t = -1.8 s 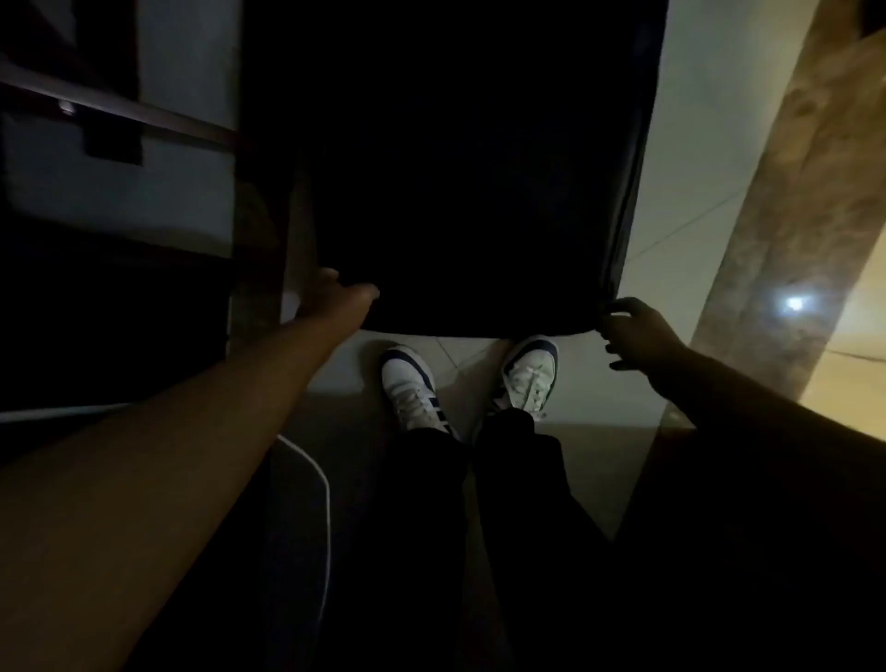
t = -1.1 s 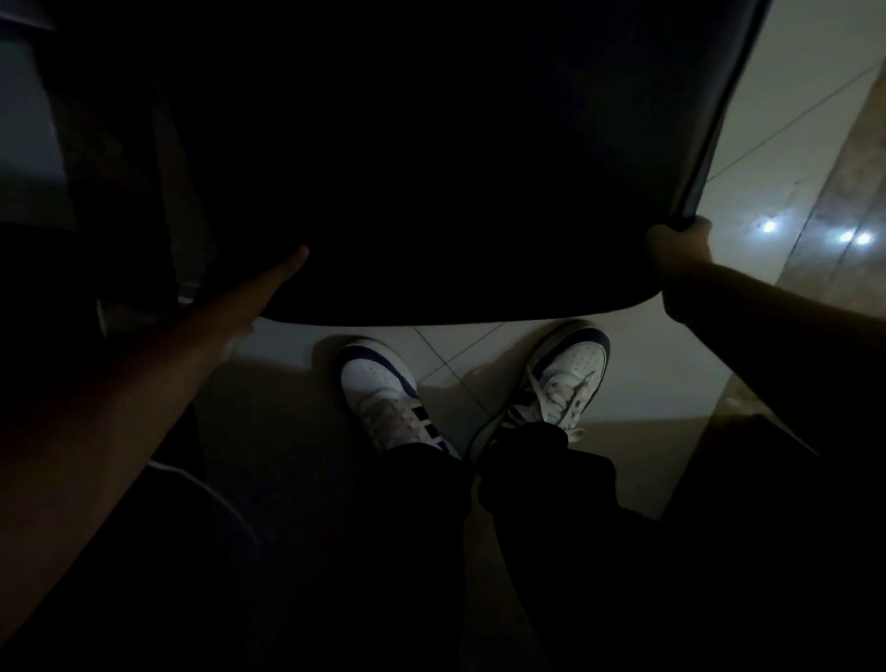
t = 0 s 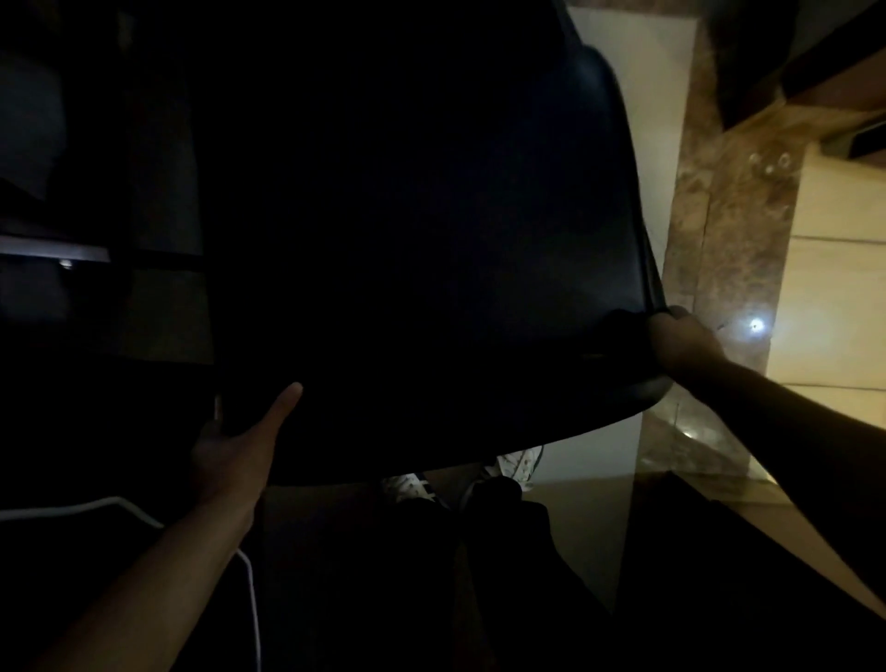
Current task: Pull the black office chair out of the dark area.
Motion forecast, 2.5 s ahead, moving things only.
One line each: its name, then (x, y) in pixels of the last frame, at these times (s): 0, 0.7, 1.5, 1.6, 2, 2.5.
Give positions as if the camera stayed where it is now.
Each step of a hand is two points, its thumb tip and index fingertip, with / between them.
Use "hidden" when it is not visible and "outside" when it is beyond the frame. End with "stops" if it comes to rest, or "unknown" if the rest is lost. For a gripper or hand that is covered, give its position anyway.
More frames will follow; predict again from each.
black office chair: (436, 229) outside outside outside outside hidden
left hand: (292, 385)/(253, 398) outside unknown
right hand: (649, 320)/(649, 327) outside outside outside outside unknown

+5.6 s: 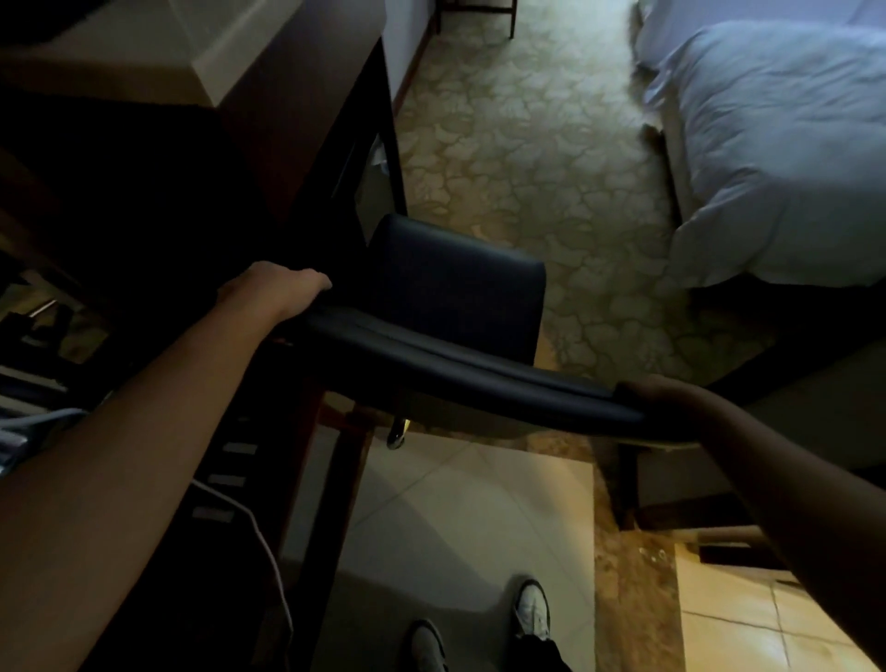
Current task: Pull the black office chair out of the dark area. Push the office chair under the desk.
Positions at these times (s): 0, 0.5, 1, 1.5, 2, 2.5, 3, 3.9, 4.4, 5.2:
black office chair: (450, 339) (489, 311) (537, 233) (537, 202) (535, 203) (495, 216) (475, 248) (495, 276) (537, 268) (568, 267)
left hand: (328, 278)/(279, 285) (408, 320)/(392, 317) (567, 242)/(557, 240) (542, 195)/(541, 181) (541, 216)/(495, 187) (526, 181)/(505, 185) (575, 243)/(541, 251) (589, 277)/(578, 293) (642, 264)/(635, 284) (629, 255)/(615, 268)
right hand: (616, 391)/(621, 394) (597, 359)/(596, 363) (623, 273)/(629, 287) (589, 244)/(585, 258) (537, 222)/(520, 233) (531, 238)/(526, 244) (537, 241)/(538, 254) (510, 244)/(503, 259) (559, 233)/(557, 250) (616, 243)/(623, 258)

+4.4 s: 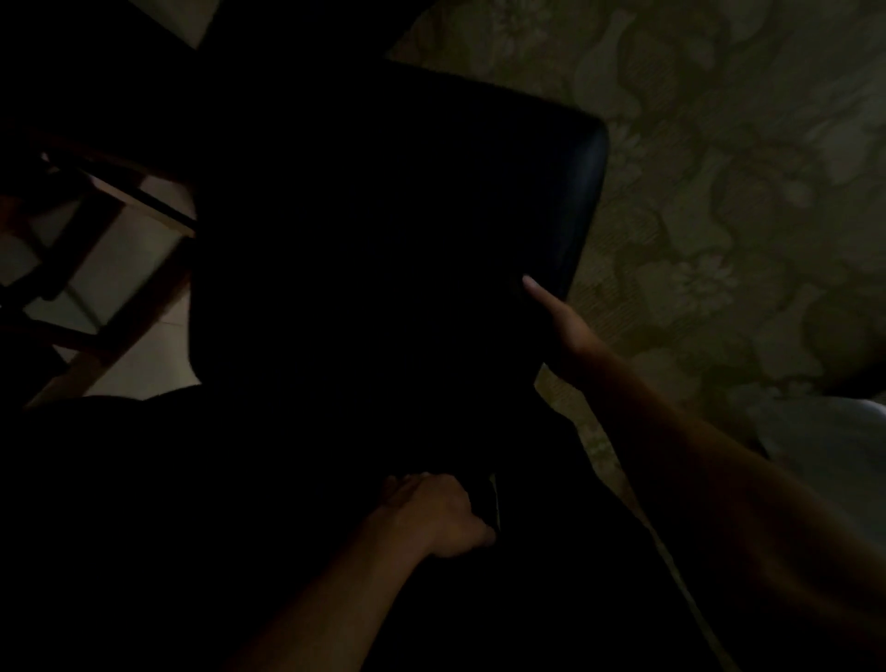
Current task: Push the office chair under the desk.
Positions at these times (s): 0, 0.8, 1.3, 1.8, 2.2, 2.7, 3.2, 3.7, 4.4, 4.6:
black office chair: (360, 333) (443, 367) (407, 650) outside outside hidden hidden hidden hidden hidden
left hand: (492, 537)/(467, 524) (502, 498)/(482, 466) outside/(431, 585) unknown
right hand: (524, 277)/(508, 293) (630, 379)/(621, 399) (610, 474)/(593, 454) unknown

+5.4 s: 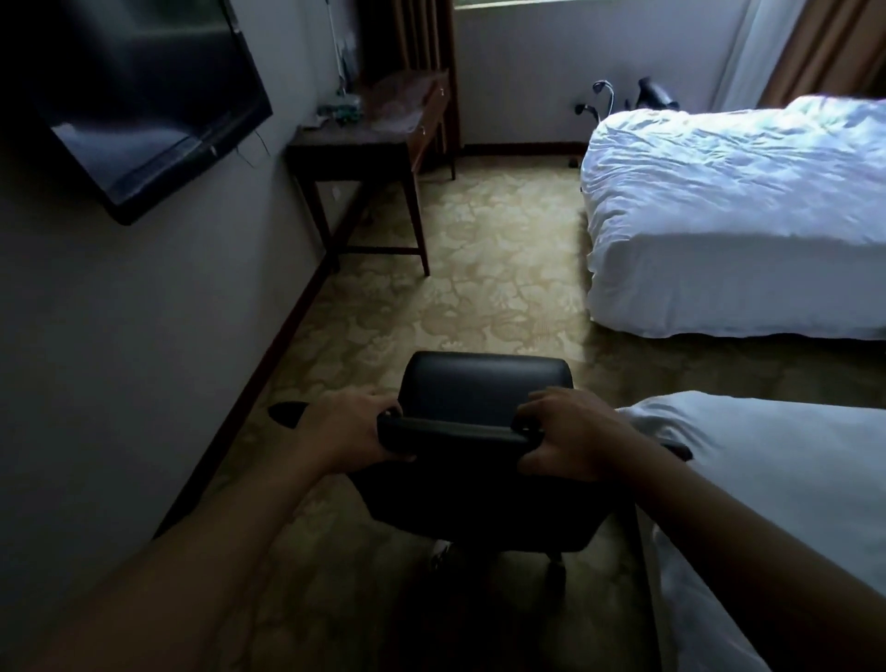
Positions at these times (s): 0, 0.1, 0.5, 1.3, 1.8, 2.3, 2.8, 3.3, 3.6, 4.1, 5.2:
black office chair: (478, 450) (487, 416) (489, 297) (476, 187) (498, 141) (501, 115) (508, 104) (530, 86) (531, 80) (519, 69) (533, 55)
left hand: (416, 456)/(400, 419) (419, 419)/(405, 388) (442, 296)/(426, 285) (453, 187)/(437, 182) (474, 142)/(455, 143) (499, 115)/(481, 114) (527, 95)/(517, 99) (545, 72)/(538, 79) (545, 65)/(539, 71) (548, 57)/(540, 66) (548, 53)/(536, 64)
right hand: (512, 457)/(516, 435) (511, 419)/(515, 403) (514, 292)/(515, 287) (496, 173)/(512, 175) (511, 131)/(520, 133) (536, 100)/(541, 98) (559, 86)/(552, 86) (561, 68)/(555, 69) (557, 58)/(549, 62) (547, 59)/(534, 60) (550, 52)/(538, 60)

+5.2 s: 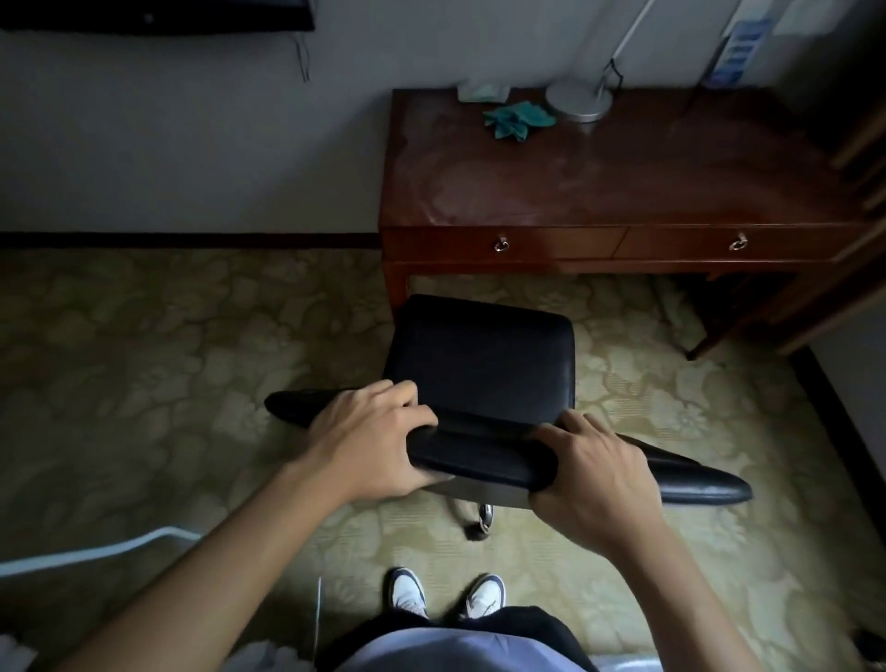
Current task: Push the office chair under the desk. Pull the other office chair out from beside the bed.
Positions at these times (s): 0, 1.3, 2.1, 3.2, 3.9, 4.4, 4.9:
black office chair: (485, 416) (613, 291) (633, 238) (559, 150) (545, 165) (556, 181) (688, 189)
left hand: (459, 473)/(436, 431) (591, 338)/(547, 322) (585, 255)/(547, 248) (519, 158)/(486, 161) (517, 173)/(483, 164) (524, 194)/(516, 173) outside
right hand: (541, 487)/(521, 441) (652, 338)/(643, 336) (639, 259)/(639, 248) (560, 153)/(566, 147) (556, 163)/(560, 161) (595, 192)/(586, 159) outside

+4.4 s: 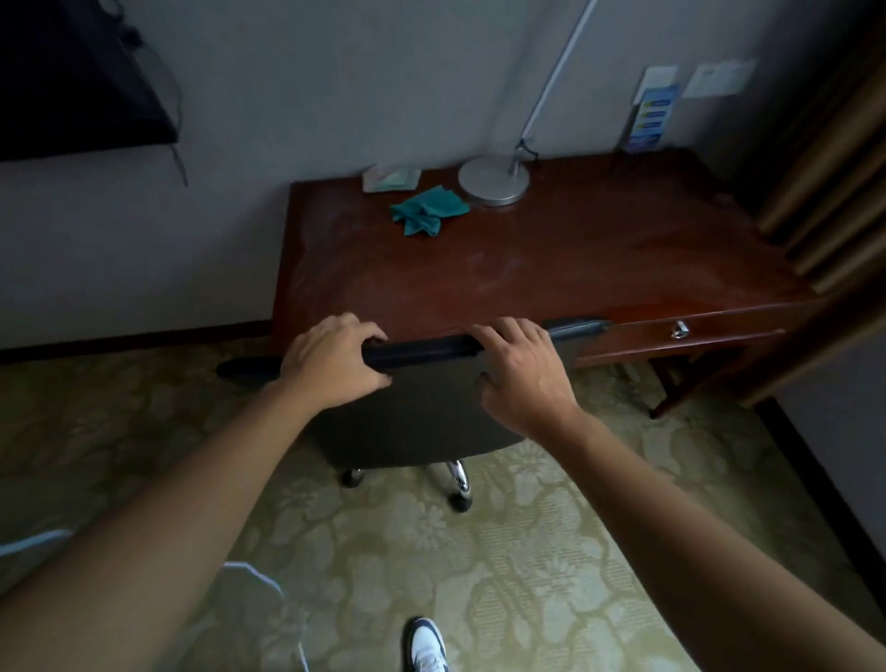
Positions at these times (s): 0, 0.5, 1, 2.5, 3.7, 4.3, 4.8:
black office chair: (422, 395) (583, 433) hidden hidden hidden hidden hidden
left hand: (400, 378)/(391, 345) (885, 413)/(882, 412) outside outside outside outside (855, 633)/(870, 633)
right hand: (485, 378)/(471, 330) outside unknown

